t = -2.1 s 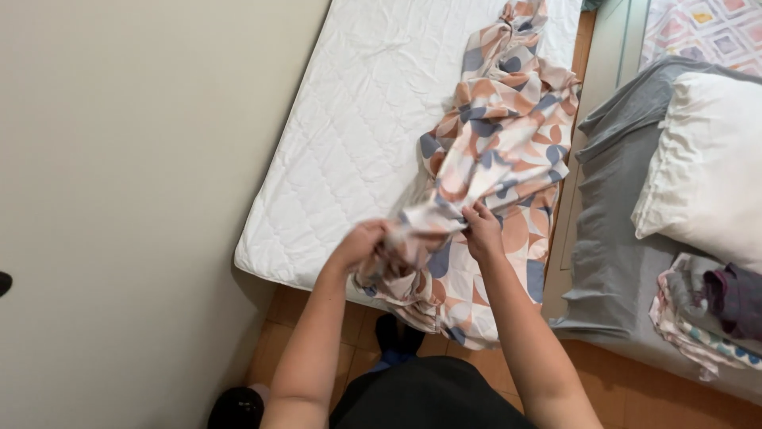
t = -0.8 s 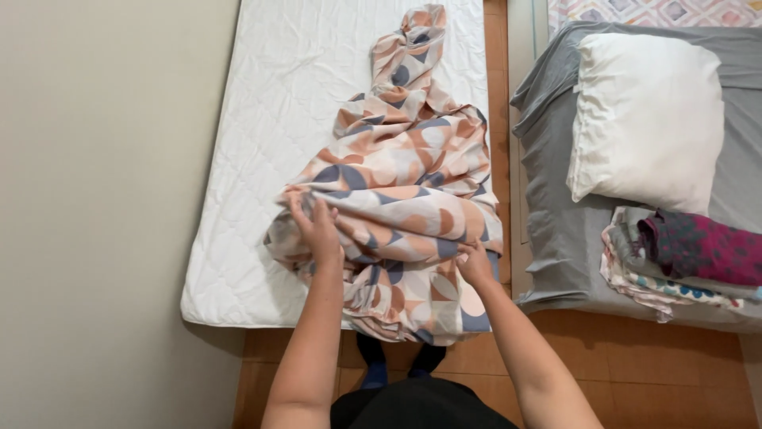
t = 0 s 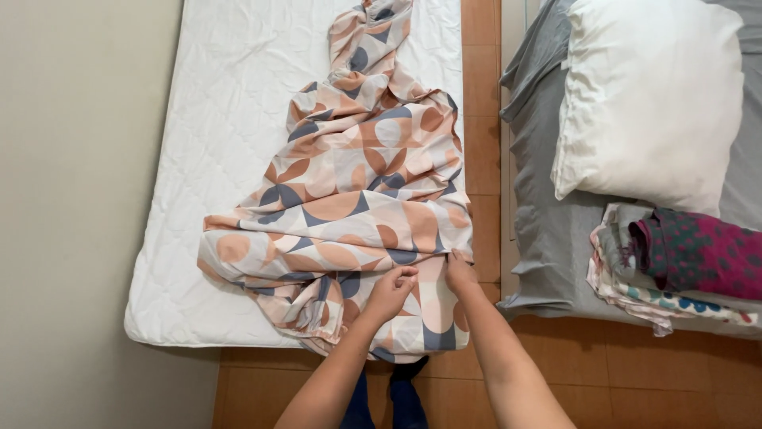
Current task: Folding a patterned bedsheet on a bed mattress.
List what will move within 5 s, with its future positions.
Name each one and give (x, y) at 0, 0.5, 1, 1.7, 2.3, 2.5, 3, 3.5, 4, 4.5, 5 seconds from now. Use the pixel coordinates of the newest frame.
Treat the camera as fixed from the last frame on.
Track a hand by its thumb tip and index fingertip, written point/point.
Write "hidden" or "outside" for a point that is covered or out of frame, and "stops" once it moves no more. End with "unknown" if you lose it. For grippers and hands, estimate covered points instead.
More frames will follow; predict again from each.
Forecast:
patterned bedsheet: (355, 205) (355, 194) (364, 186) (332, 232) (277, 278) (266, 287) (269, 271) (231, 269) (234, 265) (205, 302) (206, 315)
left hand: (415, 279)/(416, 271) (449, 262)/(449, 232) (462, 247)/(467, 241) (370, 243)/(379, 234) (205, 295)/(210, 284) (174, 325)/(175, 310) (155, 354)/(164, 338) (92, 373)/(104, 352) (195, 298)/(197, 291) (120, 323)/(136, 312) outside
right hand: (447, 261)/(449, 254) (459, 263)/(460, 261) (465, 277)/(470, 269) (469, 292)/(468, 285) (330, 362)/(336, 346) (306, 373)/(312, 351) (302, 295)/(304, 305) (242, 274)/(243, 278) (178, 353)/(182, 340) (175, 277)/(176, 239) (245, 274)/(257, 260)

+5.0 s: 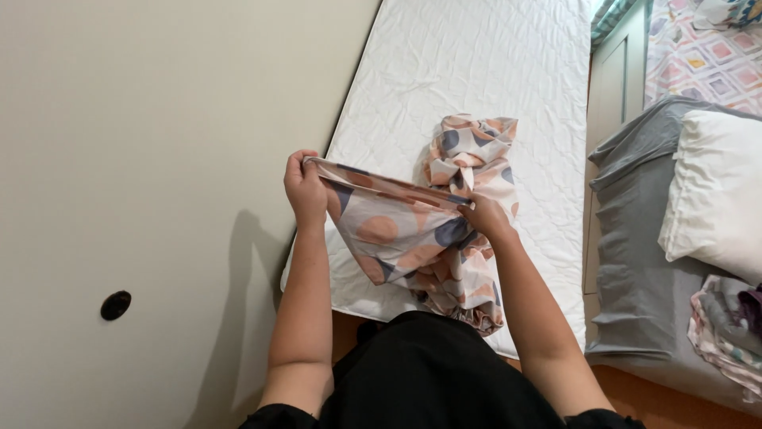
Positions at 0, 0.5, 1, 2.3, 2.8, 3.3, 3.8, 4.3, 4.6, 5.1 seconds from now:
patterned bedsheet: (438, 220) (453, 210) (451, 225) (452, 246) (448, 239) (448, 226) (445, 239) (434, 243) (435, 249) (442, 240)
left hand: (312, 162)/(316, 154) (434, 210)/(423, 214) (424, 217)/(427, 218) (444, 215)/(446, 213) (402, 174)/(384, 157) (415, 233)/(404, 239) (399, 193)/(406, 192) (387, 202)/(390, 203) (395, 212)/(401, 211) (403, 211)/(409, 199)
right hand: (457, 207)/(464, 202) (415, 239)/(414, 231) (444, 220)/(445, 209) (473, 248)/(464, 239) (459, 259)/(456, 255) (429, 258)/(421, 251) (436, 212)/(435, 191) (419, 210)/(424, 192) (414, 211)/(413, 198) (469, 185)/(464, 179)

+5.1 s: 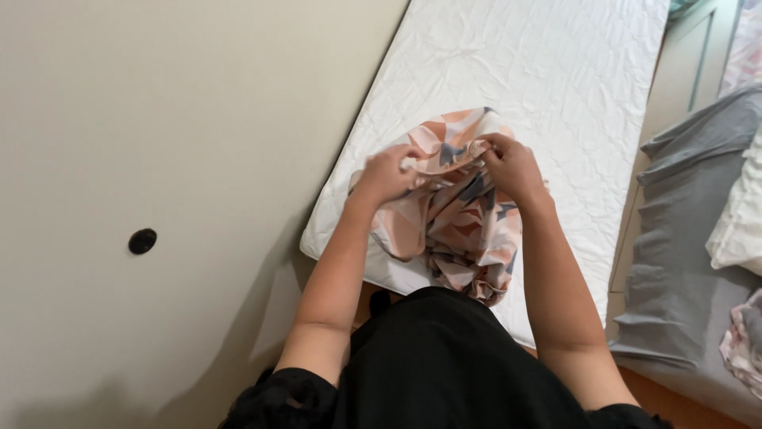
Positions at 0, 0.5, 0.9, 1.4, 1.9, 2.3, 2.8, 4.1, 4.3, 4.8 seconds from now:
patterned bedsheet: (450, 203) (453, 213) (451, 202) (458, 205) (447, 202) (433, 182) (443, 195) (452, 216) (459, 221) (508, 204)
left hand: (412, 169)/(420, 157) (453, 155)/(455, 153) (478, 170)/(484, 170) (469, 168)/(474, 164) (451, 149)/(455, 146) (465, 168)/(462, 166) (457, 178)/(449, 180) (485, 228)/(482, 220) (473, 224)/(472, 212) (558, 170)/(563, 151)
right hand: (486, 147)/(482, 140) (483, 192)/(485, 165) (484, 186)/(484, 167) (484, 197)/(490, 176) (514, 214)/(515, 217) (549, 209)/(541, 202) (504, 214)/(493, 204) (529, 200)/(517, 197) (541, 199)/(528, 197) (610, 131)/(593, 135)

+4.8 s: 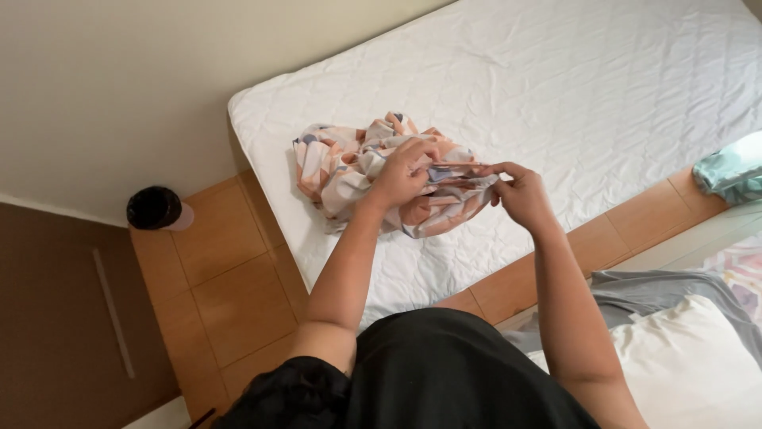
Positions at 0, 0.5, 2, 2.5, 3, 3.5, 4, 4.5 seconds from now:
patterned bedsheet: (381, 174) (452, 166) (515, 134) (550, 125) (553, 125) (542, 135) (510, 149) (531, 151)
left hand: (424, 166)/(435, 153) (492, 136)/(490, 132) (549, 127)/(548, 125) (601, 103)/(597, 104) (618, 93)/(610, 95) (621, 102)/(614, 105) (566, 135)/(566, 137) (532, 127)/(538, 124)
right hand: (495, 182)/(482, 177) (578, 145)/(566, 144) (662, 91)/(656, 91) (669, 67)/(669, 70) (646, 85)/(639, 77) (609, 118)/(597, 109) (587, 134)/(580, 131) (609, 98)/(609, 95)

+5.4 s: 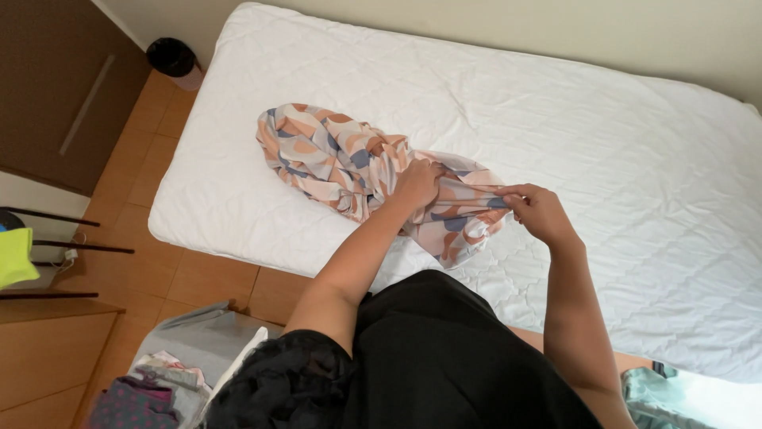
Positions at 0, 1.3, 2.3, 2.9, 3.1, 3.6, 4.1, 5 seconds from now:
patterned bedsheet: (381, 179) (361, 180) (344, 182) (339, 186) (333, 177) (324, 171) (315, 174) (431, 187)
left hand: (434, 180)/(440, 174) (398, 198)/(404, 190) (412, 175)/(416, 169) (317, 152)/(309, 140) (272, 138)/(267, 132) (266, 132)/(272, 127) (227, 103)/(236, 97) (520, 137)/(530, 131)
right hand: (506, 197)/(498, 194) (502, 177)/(503, 174) (411, 196)/(415, 167) (431, 155)/(432, 156) (446, 152)/(446, 152) (431, 166)/(436, 165) (410, 185)/(414, 184) (587, 248)/(587, 253)

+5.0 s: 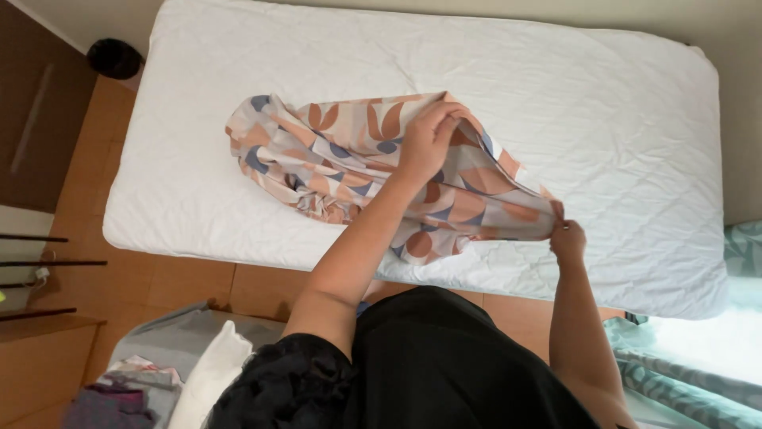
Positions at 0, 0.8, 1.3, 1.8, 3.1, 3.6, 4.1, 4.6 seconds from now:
patterned bedsheet: (387, 173) (425, 185) (416, 192) (350, 183) (371, 197) (401, 201) (403, 202) (394, 185)
left hand: (454, 115)/(463, 108) (554, 170)/(547, 154) (436, 150)/(432, 155) (446, 156)/(444, 155) (414, 177)/(411, 167) (400, 158)/(393, 156) (383, 172)/(382, 163) (366, 134)/(364, 132)
right hand: (557, 220)/(557, 225) (572, 167)/(562, 165) (639, 189)/(627, 182) (438, 170)/(445, 172) (429, 159)/(436, 162) (464, 149)/(483, 122) (459, 153)/(461, 157) (462, 148)/(470, 161)

